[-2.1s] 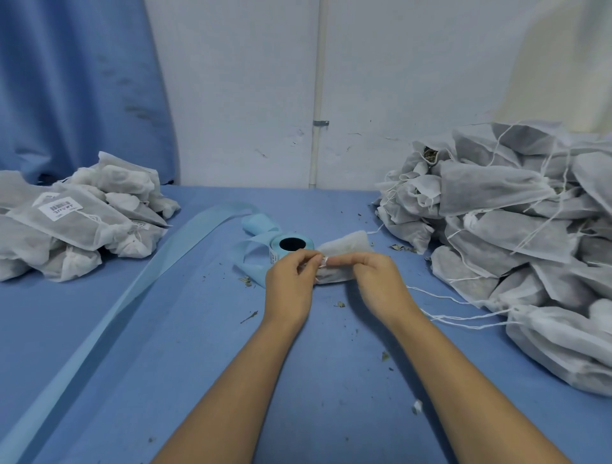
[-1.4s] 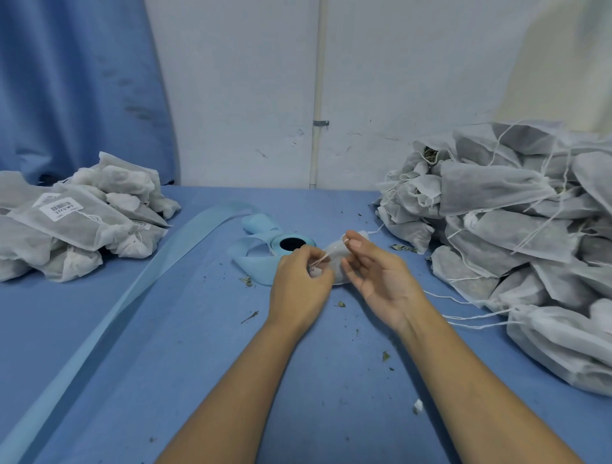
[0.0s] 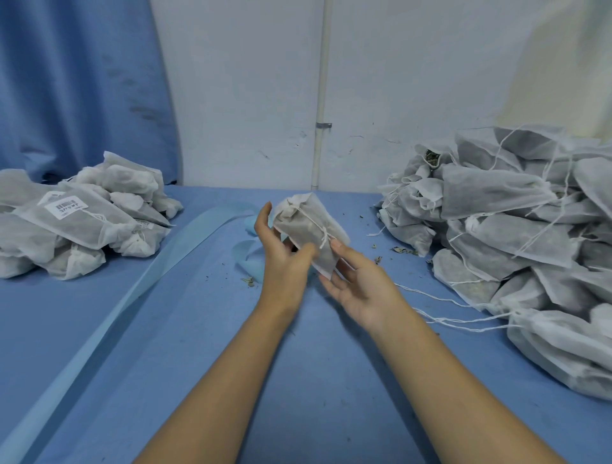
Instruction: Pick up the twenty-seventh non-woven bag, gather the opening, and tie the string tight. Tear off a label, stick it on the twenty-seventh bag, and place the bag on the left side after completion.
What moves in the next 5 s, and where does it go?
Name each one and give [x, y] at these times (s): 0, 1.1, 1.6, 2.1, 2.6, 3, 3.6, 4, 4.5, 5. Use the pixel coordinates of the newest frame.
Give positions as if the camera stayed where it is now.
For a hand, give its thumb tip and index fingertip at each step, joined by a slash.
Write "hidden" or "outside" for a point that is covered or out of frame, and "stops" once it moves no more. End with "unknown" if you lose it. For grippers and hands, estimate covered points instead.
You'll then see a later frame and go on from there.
white non-woven drawstring bag: [310, 230] [291, 264] [294, 282] [278, 274] [281, 276] [290, 281] [290, 283] [292, 283] [288, 280] [285, 262]
label roll with blue backing strip: [294, 249] [294, 249] [294, 249] [305, 244] [311, 251] stops
left hand: [315, 243]/[278, 201] [276, 258]/[271, 257] [277, 270]/[280, 271] [267, 267]/[270, 262] [267, 265]/[259, 261] [280, 272]/[271, 267] [280, 273]/[270, 269] [281, 273]/[269, 268] [276, 268]/[264, 267] [287, 252]/[287, 233]
right hand: [325, 244]/[325, 242] [332, 271]/[329, 249] [323, 266]/[317, 249] [304, 256]/[308, 247] [308, 264]/[332, 237] [319, 263]/[332, 255] [322, 259]/[335, 244] [328, 261]/[340, 259] [332, 260]/[331, 256] [317, 245]/[321, 221]

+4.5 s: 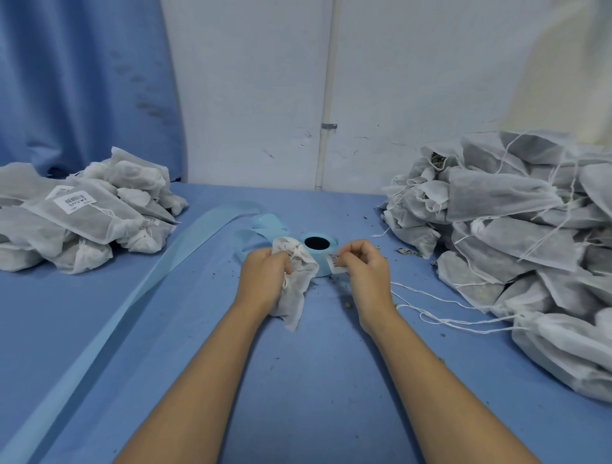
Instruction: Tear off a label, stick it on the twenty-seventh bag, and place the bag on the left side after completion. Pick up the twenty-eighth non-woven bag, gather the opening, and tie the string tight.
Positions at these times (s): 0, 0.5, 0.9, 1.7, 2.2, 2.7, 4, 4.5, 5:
white non-woven drawstring bag: [295, 278] [292, 261] [289, 257] [320, 230] [313, 232] [291, 236] [216, 181] stops
white non-woven drawstring bag: [426, 201] [426, 201] [426, 201] [426, 201] [426, 201] [426, 201] [424, 196] [358, 202] [338, 233]
left hand: [282, 266]/[272, 265] [294, 250]/[295, 232] [294, 250]/[293, 231] [322, 229]/[317, 240] [302, 227]/[306, 241] [275, 233]/[277, 248] [338, 217]/[353, 206] [327, 224]/[338, 220] [322, 237]/[327, 239]
right hand: [339, 260]/[338, 255] [324, 245]/[329, 221] [298, 267]/[320, 227] [315, 225]/[320, 234] [317, 229]/[311, 233] [315, 236]/[299, 239] [410, 211]/[426, 197] [359, 226]/[354, 204] [371, 231]/[360, 249]

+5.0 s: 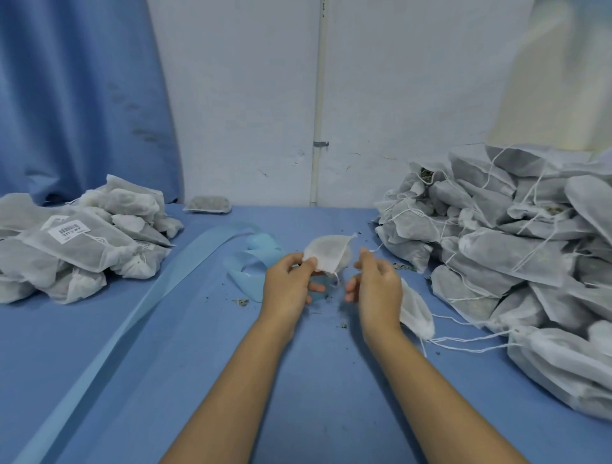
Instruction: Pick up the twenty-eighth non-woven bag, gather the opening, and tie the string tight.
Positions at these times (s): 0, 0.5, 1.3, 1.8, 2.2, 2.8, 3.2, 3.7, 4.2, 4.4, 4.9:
white non-woven drawstring bag: [328, 255] [345, 258] [338, 254] [352, 258] [359, 258] [346, 254] [333, 249] [328, 254] [321, 256] stops
left hand: [313, 258]/[318, 259] [318, 254]/[318, 270] [319, 274]/[333, 256] [319, 289]/[334, 283] [318, 290]/[333, 280] [322, 269]/[321, 274] [330, 264]/[335, 265] [311, 258]/[317, 263] [297, 249]/[304, 256] [288, 250]/[294, 252] [283, 255]/[293, 262]
right hand: [362, 250]/[352, 268] [340, 262]/[335, 269] [323, 266]/[320, 273] [339, 263]/[337, 261] [348, 260]/[342, 258] [346, 270]/[344, 279] [347, 283]/[339, 251] [338, 276]/[321, 253] [327, 276]/[299, 262] [326, 280]/[290, 256] [322, 279]/[292, 254]

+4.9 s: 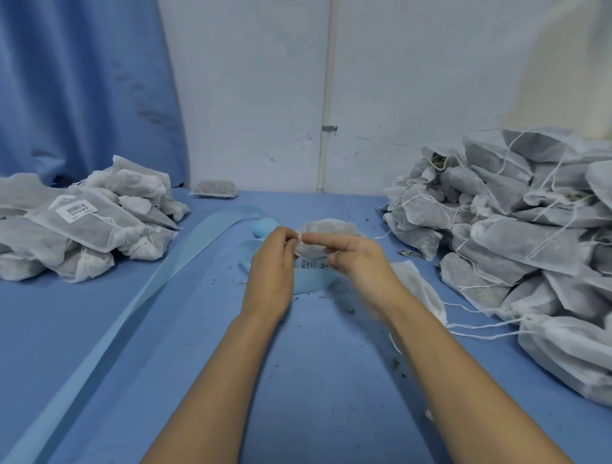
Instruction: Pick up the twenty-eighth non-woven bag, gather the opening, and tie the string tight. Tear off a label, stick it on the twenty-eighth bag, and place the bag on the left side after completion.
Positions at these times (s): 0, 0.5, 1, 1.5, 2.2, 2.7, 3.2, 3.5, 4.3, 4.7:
label roll with blue backing strip: [314, 261] [314, 261] [314, 261] [314, 261] [314, 261] [314, 261] [314, 261] [314, 261] [309, 257] [299, 259]
white non-woven drawstring bag: [328, 235] [316, 238] [324, 236] [316, 234] [304, 216] [304, 213] [295, 223] [297, 229] [279, 270] [268, 267]
left hand: [291, 237]/[302, 245] [297, 244]/[308, 243] [307, 249]/[310, 254] [307, 239]/[307, 237] [276, 216]/[278, 200] [311, 210]/[285, 203] [296, 213]/[293, 209] [294, 223]/[295, 215] [259, 266]/[260, 272] [251, 261]/[250, 252]
right hand: [331, 262]/[301, 237] [328, 243]/[319, 217] [326, 238]/[332, 227] [335, 225]/[342, 206] [322, 234]/[324, 233] [322, 229]/[324, 229] [320, 238]/[323, 239] [348, 259]/[341, 244] [315, 263]/[308, 249] [308, 262]/[309, 250]

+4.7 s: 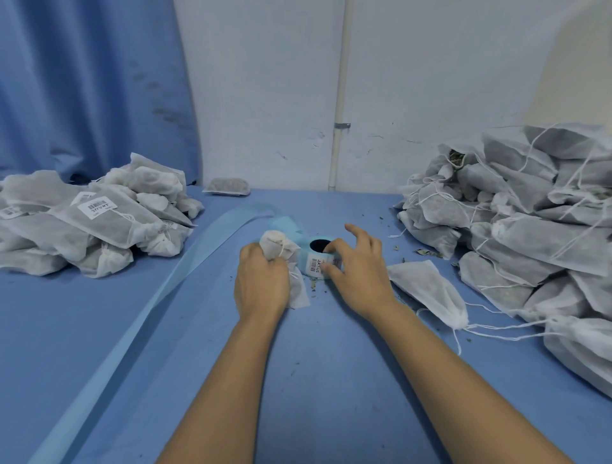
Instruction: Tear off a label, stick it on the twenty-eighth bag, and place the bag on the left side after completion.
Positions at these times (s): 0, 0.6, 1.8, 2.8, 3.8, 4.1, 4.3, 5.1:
label roll with blue backing strip: [321, 256] [336, 249] stops
white non-woven drawstring bag: [285, 265] [309, 280] [317, 287] [291, 272] [297, 254] [293, 250] [295, 250] [331, 225]
left hand: [269, 258]/[266, 250] [306, 272]/[302, 274] [309, 283]/[314, 285] [287, 268]/[302, 248] [308, 251]/[302, 237] [302, 242]/[300, 234] [302, 238]/[302, 235] [315, 219]/[335, 235]
right hand: [325, 260]/[326, 247] [333, 257]/[327, 247] [342, 255]/[336, 235] [327, 252]/[326, 247] [317, 258]/[318, 256] [307, 257]/[313, 255] [299, 254]/[314, 251] [310, 233]/[332, 233]

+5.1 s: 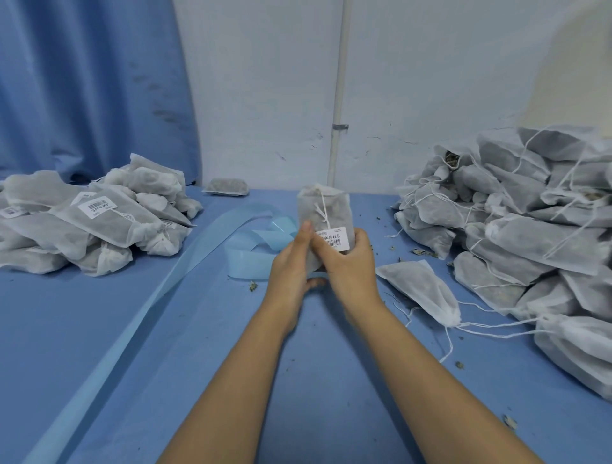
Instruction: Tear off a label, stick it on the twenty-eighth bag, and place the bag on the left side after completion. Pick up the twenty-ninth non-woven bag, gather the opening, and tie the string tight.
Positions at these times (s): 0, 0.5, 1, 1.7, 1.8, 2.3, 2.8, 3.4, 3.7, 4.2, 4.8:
label roll with blue backing strip: [334, 251] [334, 251] [334, 251] [334, 251] [334, 251] [334, 251] [334, 251] [336, 253] [337, 254] [320, 251] [292, 256]
white non-woven drawstring bag: [326, 224] [318, 224] [315, 227] [108, 202] stops
white non-woven drawstring bag: [423, 289] [423, 289] [423, 289] [423, 289] [423, 289] [440, 298] [382, 238] [342, 231] [378, 241] [352, 250] [362, 244]
left hand: [311, 219]/[331, 235] [304, 222]/[320, 244] [294, 224]/[320, 241] [278, 219]/[274, 205] [301, 228]/[306, 216] [347, 256]/[364, 249] [362, 255]/[369, 264] [338, 228]/[348, 246] [321, 246]/[326, 233] [319, 258]/[320, 240] [336, 249]/[336, 265]
right hand: [306, 232]/[328, 233] [323, 219]/[315, 241] [324, 225]/[310, 243] [348, 245]/[326, 248] [348, 245]/[326, 249] [385, 277]/[394, 264] [373, 217]/[385, 207] [346, 228]/[335, 237] [383, 245]/[376, 247] [363, 249]/[350, 256] [357, 249]/[367, 245]

